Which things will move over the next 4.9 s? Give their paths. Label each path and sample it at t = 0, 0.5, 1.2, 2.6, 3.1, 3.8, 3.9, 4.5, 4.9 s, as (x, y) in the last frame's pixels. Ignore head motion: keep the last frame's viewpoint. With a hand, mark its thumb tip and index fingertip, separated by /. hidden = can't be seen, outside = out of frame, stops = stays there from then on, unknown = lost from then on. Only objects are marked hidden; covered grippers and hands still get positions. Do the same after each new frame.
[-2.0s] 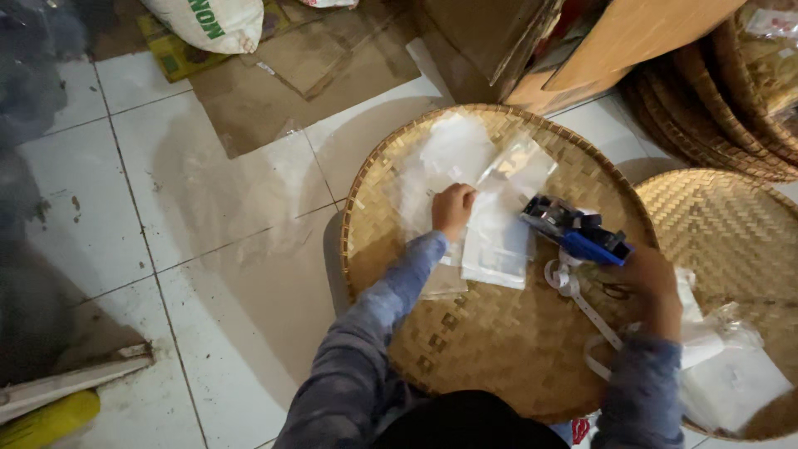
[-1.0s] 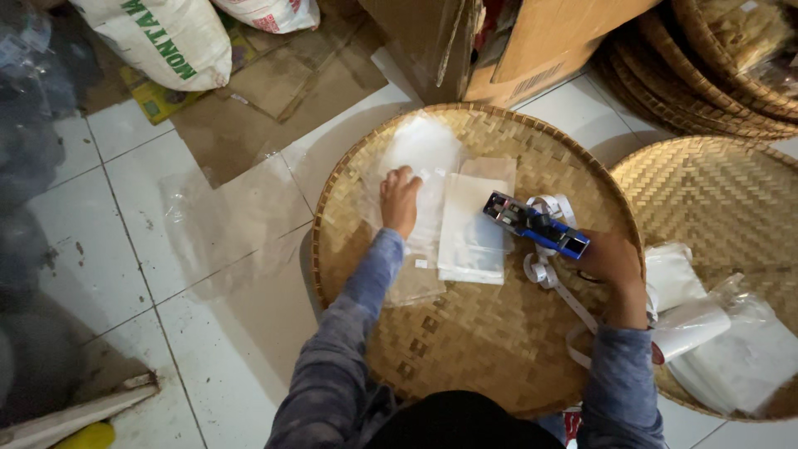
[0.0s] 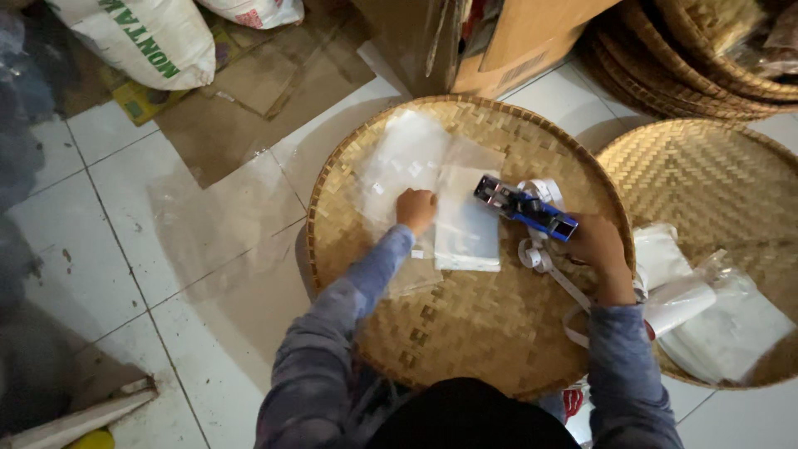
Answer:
blue price label gun: (527, 208) (533, 196) (544, 216) (538, 219) (534, 216) (532, 212) (532, 212) (539, 195) (532, 217)
clear plastic bag: (468, 200) (476, 199) (474, 198) (413, 175) hidden hidden hidden hidden hidden
left hand: (442, 192)/(432, 200) (451, 193)/(444, 197) (445, 194)/(442, 193) (457, 220)/(435, 210) (447, 202)/(437, 212) stops
right hand: (558, 235)/(561, 222) (548, 229)/(558, 210) (565, 250)/(579, 229) (559, 251)/(572, 235) (555, 249)/(566, 229) (550, 245)/(563, 228) (551, 246)/(564, 229) (551, 232)/(569, 212) (558, 250)/(568, 244)

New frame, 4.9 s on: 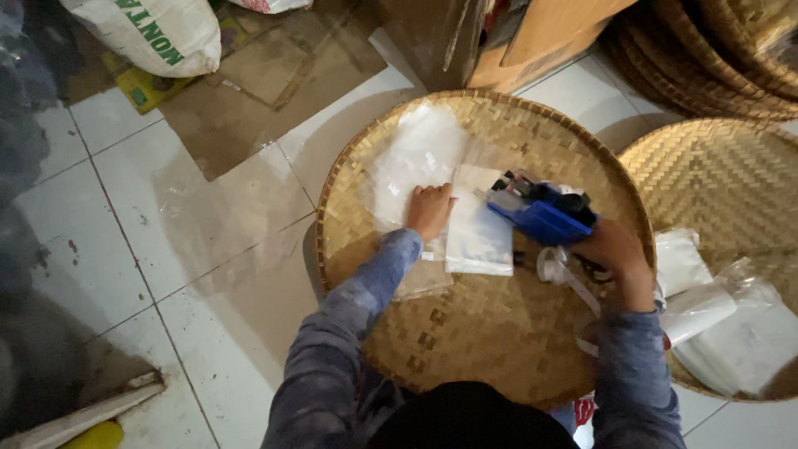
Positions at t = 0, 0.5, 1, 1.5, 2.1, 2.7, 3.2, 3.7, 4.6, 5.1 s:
blue price label gun: (542, 211) (545, 214) (542, 209) (546, 207) (545, 205) (544, 205) (539, 203) (547, 188) (528, 185) (573, 207)
clear plastic bag: (481, 202) (481, 184) (420, 168) (419, 160) hidden hidden hidden hidden hidden hidden
clear plastic bag: hidden hidden hidden (480, 216) (480, 216) (480, 216) (482, 208) (486, 198) stops
left hand: (457, 198)/(447, 198) (454, 191)/(447, 190) (392, 160)/(389, 145) (463, 213)/(445, 188) (462, 205)/(455, 193) (461, 205)/(454, 193) (460, 202)/(459, 183) (464, 197)/(462, 177) (464, 198)/(462, 174) (461, 202)/(486, 184)
right hand: (568, 245)/(579, 239) (568, 250)/(582, 237) (563, 246)/(583, 235) (568, 245)/(584, 231) (564, 242)/(581, 227) (564, 241)/(580, 227) (555, 239)/(572, 226) (561, 226)/(581, 198) (553, 224)/(575, 211) (602, 245)/(623, 230)

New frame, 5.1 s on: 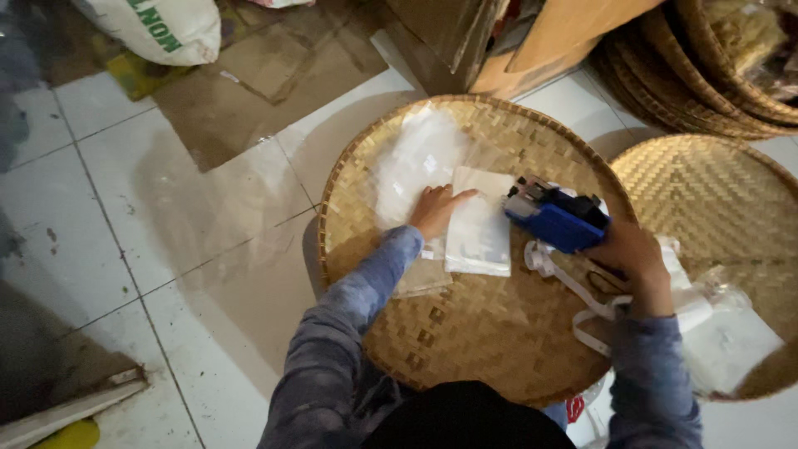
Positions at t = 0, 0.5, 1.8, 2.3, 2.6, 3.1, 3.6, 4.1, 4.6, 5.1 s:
blue price label gun: (557, 216) (539, 213) (549, 201) (519, 207) (544, 221) (525, 220) (529, 220) (535, 218) stops
clear plastic bag: (480, 206) (468, 184) (422, 160) hidden hidden hidden hidden hidden hidden hidden
clear plastic bag: hidden hidden (479, 211) (478, 216) (475, 209) (413, 176) (410, 165) hidden hidden hidden
left hand: (451, 207)/(475, 190) (437, 195)/(448, 173) (462, 202)/(447, 205) (456, 203)/(446, 207) (454, 199)/(447, 204) (397, 160)/(383, 168) (441, 193)/(434, 181) (456, 222)/(436, 209) (451, 201)/(440, 205) (456, 215)/(441, 212)
right hand: (584, 253)/(603, 240) (553, 254)/(575, 245) (560, 234)/(576, 212) (545, 241)/(563, 225) (566, 258)/(585, 243) (544, 255)/(565, 247) (548, 256)/(569, 244) (554, 254)/(573, 240) stops

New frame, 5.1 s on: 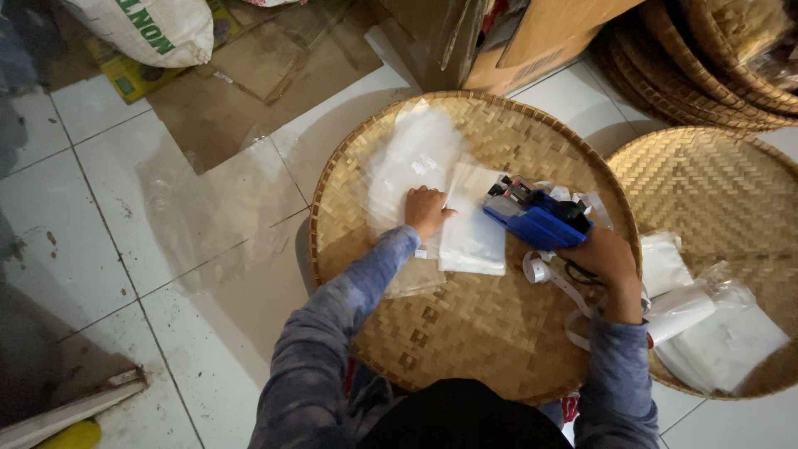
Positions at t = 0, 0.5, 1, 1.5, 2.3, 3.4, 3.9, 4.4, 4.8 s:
blue price label gun: (539, 216) (537, 216) (560, 208) (531, 212) (540, 216) (541, 208) (527, 213) (535, 216) (535, 215)
clear plastic bag: (475, 215) (474, 210) (474, 204) (475, 207) (415, 164) hidden hidden hidden hidden
clear plastic bag: hidden hidden hidden hidden (474, 220) (473, 216) (474, 214) (416, 172) (412, 163)
left hand: (457, 213)/(442, 210) (455, 207)/(443, 207) (453, 200)/(441, 189) (453, 195)/(449, 197) (457, 208)/(461, 187) (448, 205)/(441, 205) (451, 203)/(445, 205) (386, 163)/(385, 149) (448, 203)/(452, 187)
right hand: (557, 253)/(579, 240) (557, 252)/(579, 243) (569, 243)/(581, 225) (554, 245)/(570, 221) (560, 256)/(581, 245) (552, 244)/(571, 224) (551, 239)/(564, 212) (554, 246)/(563, 218) (554, 245)/(565, 207)

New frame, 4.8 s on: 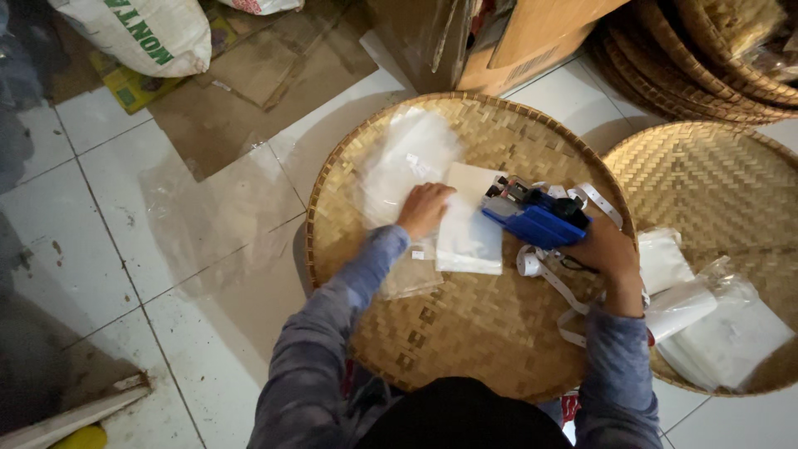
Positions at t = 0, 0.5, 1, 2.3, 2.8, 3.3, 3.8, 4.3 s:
blue price label gun: (536, 215) (535, 217) (538, 215) (541, 208) (519, 214) (536, 222) stops
clear plastic bag: (471, 220) (471, 220) (476, 214) (471, 206) (473, 213) (417, 178) (409, 169) hidden
left hand: (448, 204)/(452, 188) (455, 221)/(436, 217) (457, 216)/(442, 217) (444, 194)/(438, 198) (449, 200)/(442, 203) (389, 169)/(387, 150) (457, 220)/(443, 197) (456, 225)/(439, 223)
right hand: (556, 244)/(566, 205) (556, 248)/(571, 231) (557, 244)/(567, 210) (557, 242)/(571, 224) (542, 247)/(560, 233) (559, 259)/(586, 249) (559, 262)/(583, 252) (554, 262)/(578, 248)

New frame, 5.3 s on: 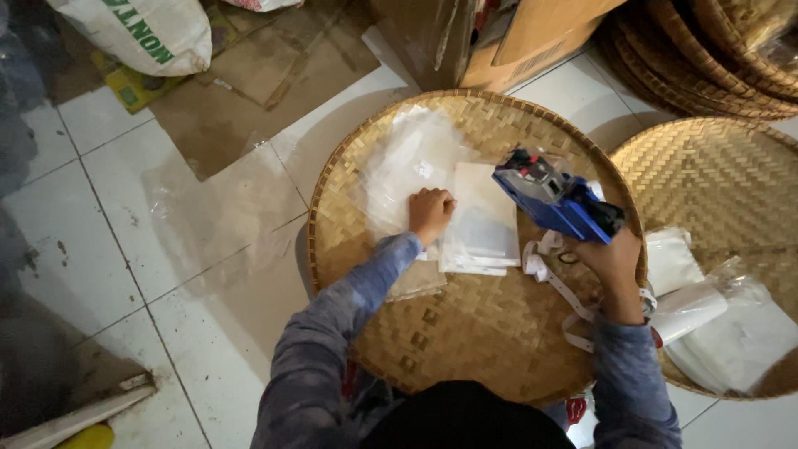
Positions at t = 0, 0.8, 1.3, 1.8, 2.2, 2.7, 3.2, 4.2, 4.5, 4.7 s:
blue price label gun: (556, 198) (537, 217) (537, 219) (535, 218) (538, 214) (524, 226) (530, 221) (544, 225) (540, 234) (536, 234)
clear plastic bag: (481, 212) (475, 216) (461, 215) (422, 195) (438, 207) (456, 224) (440, 208) (425, 224) stops
left hand: (456, 202)/(451, 205) (454, 202)/(448, 204) (441, 180)/(439, 184) (408, 153)/(404, 155) (433, 168)/(429, 172) (443, 191)/(437, 194) (429, 167)/(424, 171) (451, 182)/(451, 183) stops
right hand: (563, 231)/(582, 214) (559, 255)/(581, 239) (561, 255)/(584, 242) (555, 257)/(578, 243) (556, 252)/(568, 229) (547, 260)/(566, 252) (551, 256)/(570, 243) (554, 253)/(551, 235) (561, 250)/(561, 241) (561, 251)/(565, 245)

